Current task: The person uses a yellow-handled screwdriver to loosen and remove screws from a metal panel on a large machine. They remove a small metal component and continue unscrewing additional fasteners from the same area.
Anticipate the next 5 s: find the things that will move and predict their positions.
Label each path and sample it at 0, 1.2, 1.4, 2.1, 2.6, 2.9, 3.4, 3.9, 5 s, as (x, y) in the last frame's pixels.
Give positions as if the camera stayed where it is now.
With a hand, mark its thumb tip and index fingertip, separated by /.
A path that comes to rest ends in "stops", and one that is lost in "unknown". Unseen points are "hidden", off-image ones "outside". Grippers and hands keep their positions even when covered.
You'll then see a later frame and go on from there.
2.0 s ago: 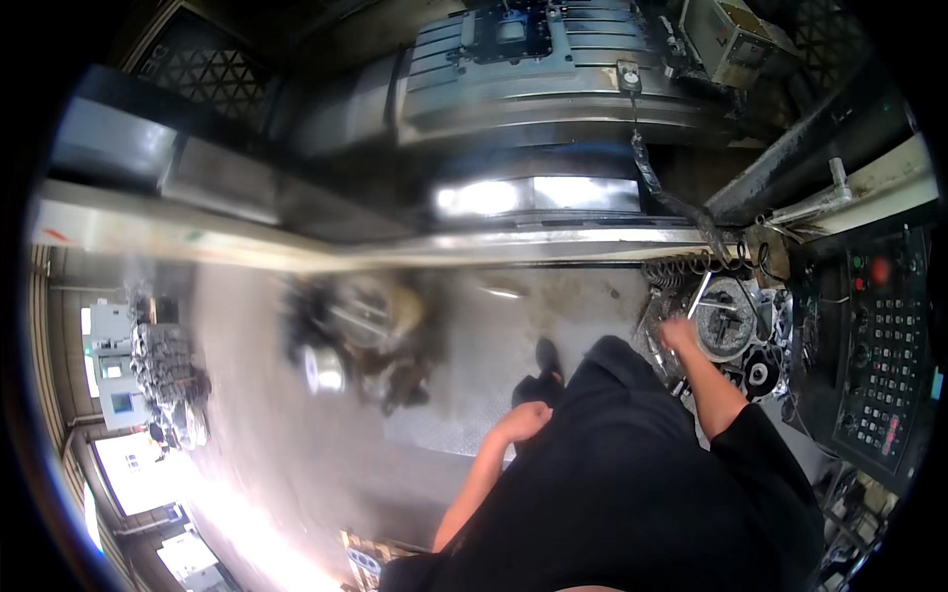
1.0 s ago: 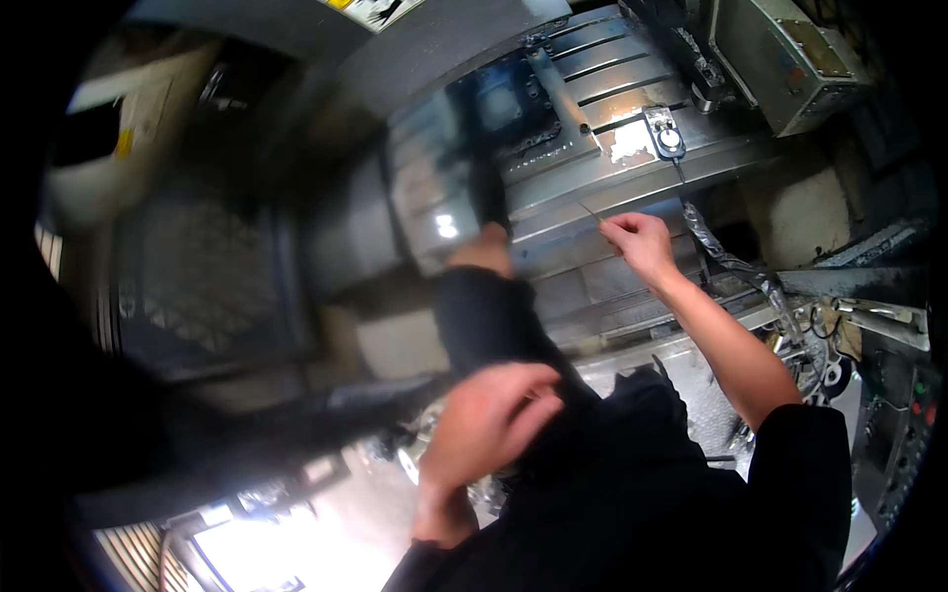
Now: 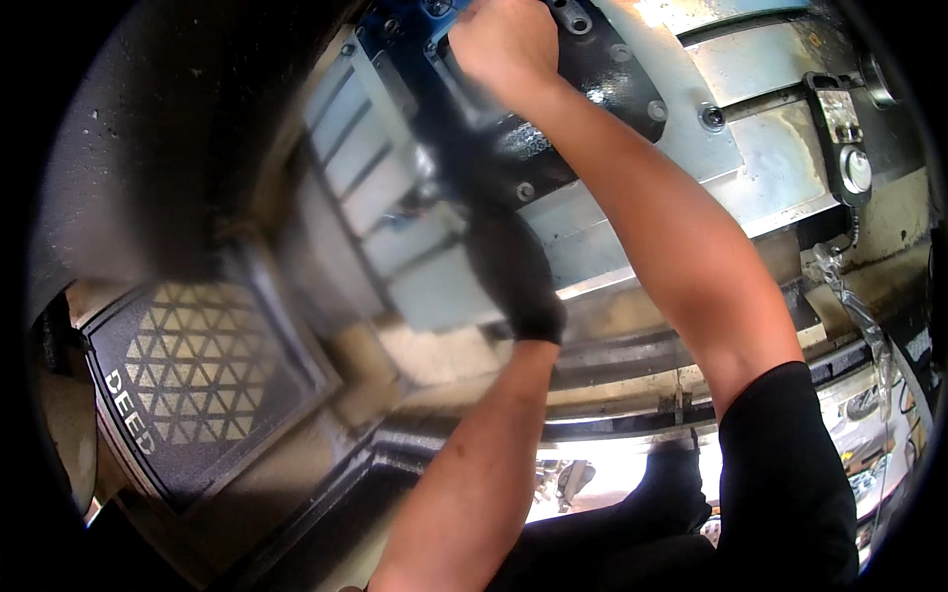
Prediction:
left hand: (533, 363)/(472, 321) (502, 342)/(459, 312) (487, 370)/(446, 341) outside outside (320, 345)/(327, 317) outside stops
right hand: (467, 30)/(477, 29) (453, 9)/(468, 13) (456, 2)/(457, 14) outside/(470, 1) (450, 9)/(451, 11) (436, 30)/(444, 26) (435, 61)/(448, 67) (434, 54)/(448, 61) (421, 36)/(414, 54)

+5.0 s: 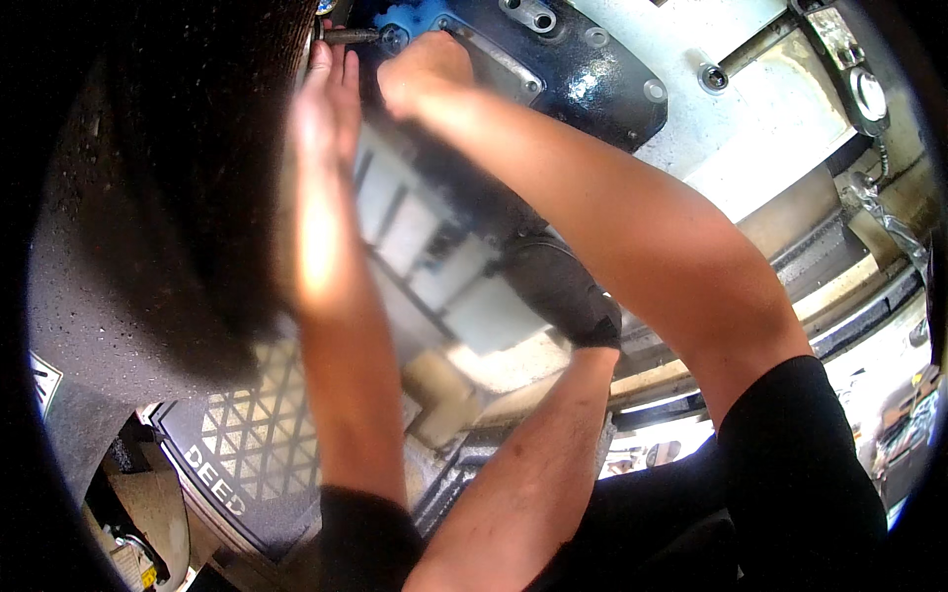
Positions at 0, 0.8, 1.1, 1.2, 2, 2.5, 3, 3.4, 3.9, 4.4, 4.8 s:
small yellow-handled screwdriver: hidden (382, 77) hidden hidden hidden hidden hidden hidden hidden hidden (398, 62)
left hand: (318, 45)/(316, 27) (320, 30)/(322, 26) (324, 30)/(321, 25) (327, 29)/(323, 23) (317, 49)/(316, 21) (313, 45)/(317, 31) (323, 41)/(318, 38) (324, 50)/(303, 47) (335, 55)/(322, 47) (386, 51)/(392, 48) (387, 52)/(395, 50)
right hand: (397, 72)/(398, 91) (380, 78)/(380, 87) (383, 73)/(386, 81) (380, 72)/(378, 79) (370, 89)/(384, 88) (383, 80)/(394, 85) (393, 61)/(386, 69) (388, 67)/(384, 77) (392, 62)/(399, 66) (397, 63)/(398, 72) (395, 75)/(405, 92)

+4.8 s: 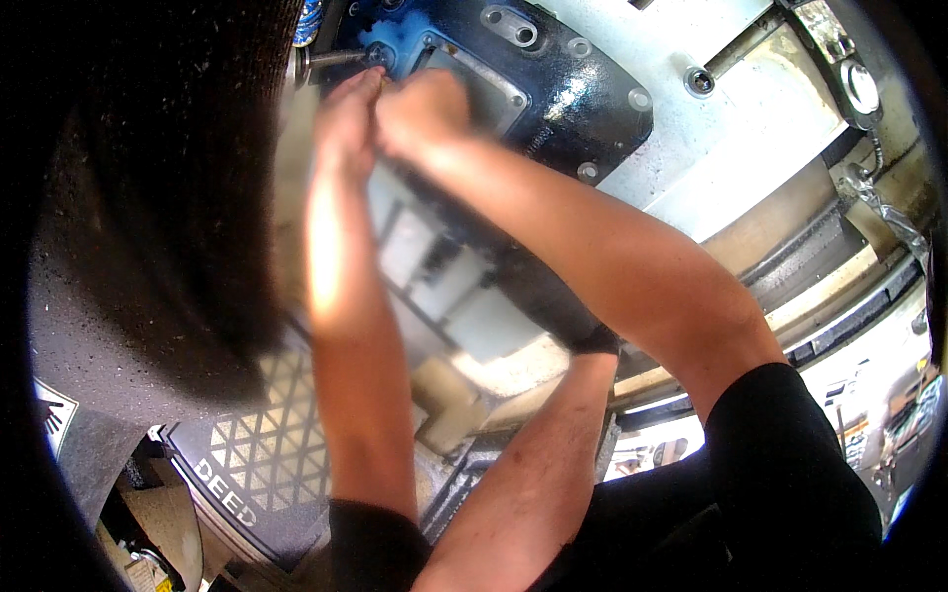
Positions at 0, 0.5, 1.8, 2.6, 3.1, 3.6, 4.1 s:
left hand: (373, 71)/(381, 68) (371, 71)/(376, 71) (367, 83)/(374, 80) (383, 72)/(369, 74) (366, 78)/(377, 72) (380, 76)/(382, 75) (382, 79)/(356, 79)
right hand: (381, 94)/(393, 109) (380, 94)/(382, 118) (389, 92)/(378, 113) (382, 90)/(377, 114) (389, 87)/(379, 102) (398, 99)/(388, 120) (470, 153)/(457, 178)

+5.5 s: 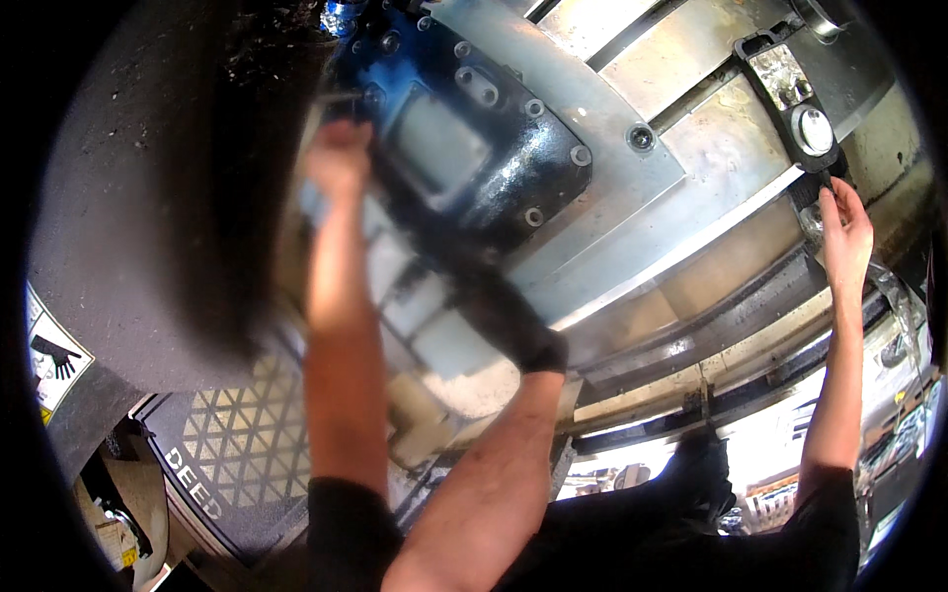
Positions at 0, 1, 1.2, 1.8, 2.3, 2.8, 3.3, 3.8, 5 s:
black handwheel control pendant: (789, 104) (773, 158) (704, 221) (490, 311) (525, 298) (544, 296) (553, 284) (545, 282) (494, 305)
small yellow-handled screwdriver: hidden (347, 118) (345, 118) (326, 149) (326, 149) (346, 121) hidden hidden hidden
left hand: (366, 126)/(349, 127) (358, 120)/(335, 108) (347, 135)/(321, 122) (398, 337)/(524, 284) (332, 197)/(342, 187) (331, 106)/(348, 114) (330, 113)/(339, 117) (327, 112)/(337, 113) (432, 341)/(542, 262)
right hand: (825, 190)/(830, 179) (843, 260)/(813, 264) (791, 320)/(765, 309) (554, 393)/(556, 391) (579, 383)/(577, 377) (593, 385)/(594, 370) (600, 375)/(598, 363) (595, 371)/(595, 362) (553, 381)/(553, 377)

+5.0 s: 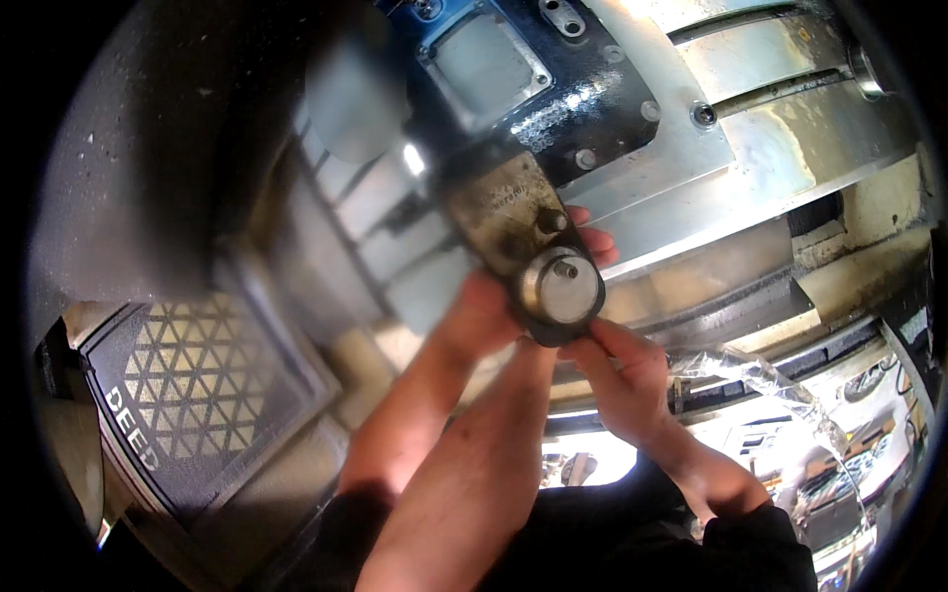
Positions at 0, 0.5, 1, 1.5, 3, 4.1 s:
black handwheel control pendant: (526, 244) (533, 280) (552, 280) (549, 283) (554, 279) (790, 436)
left hand: (470, 266)/(583, 209) (526, 365)/(571, 242) (547, 371)/(579, 258) (545, 370)/(574, 258) (553, 367)/(584, 256) (598, 576)/(551, 541)
right hand: (574, 344)/(571, 340) (597, 335)/(616, 300) (595, 349)/(608, 307) (587, 351)/(601, 305) (574, 377)/(616, 295) (749, 490)/(761, 441)

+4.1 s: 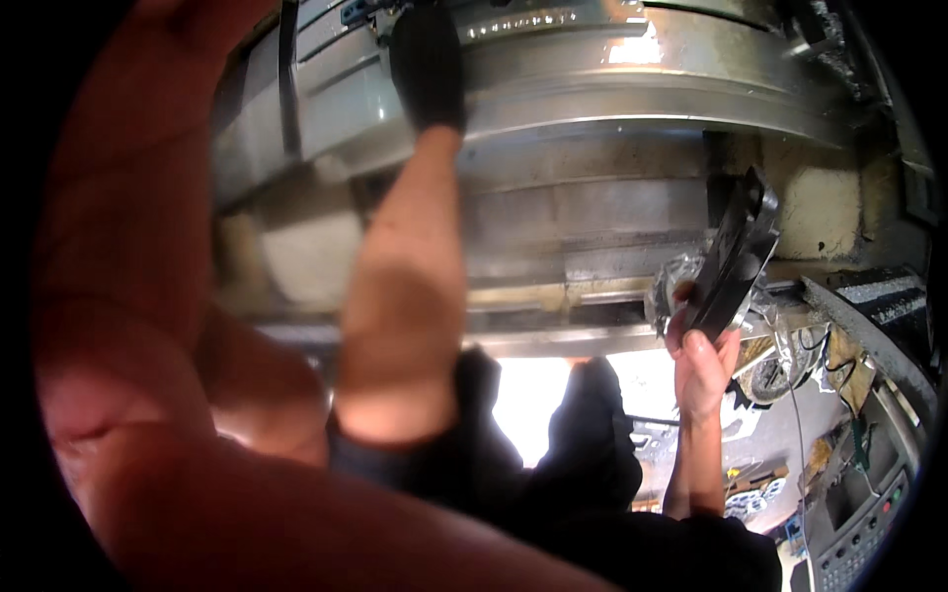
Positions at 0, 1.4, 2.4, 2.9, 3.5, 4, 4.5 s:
black handwheel control pendant: (733, 259) (522, 171) (467, 163) (453, 155) (442, 153) (446, 146) (435, 134)
left hand: (477, 225)/(428, 26) (391, 2)/outside outside outside stops
right hand: (691, 337)/(692, 287) (521, 226)/(541, 162) (496, 190)/(505, 152) (476, 184)/(497, 157) (468, 186)/(486, 147) (467, 177)/(487, 140) (452, 164)/(473, 124)

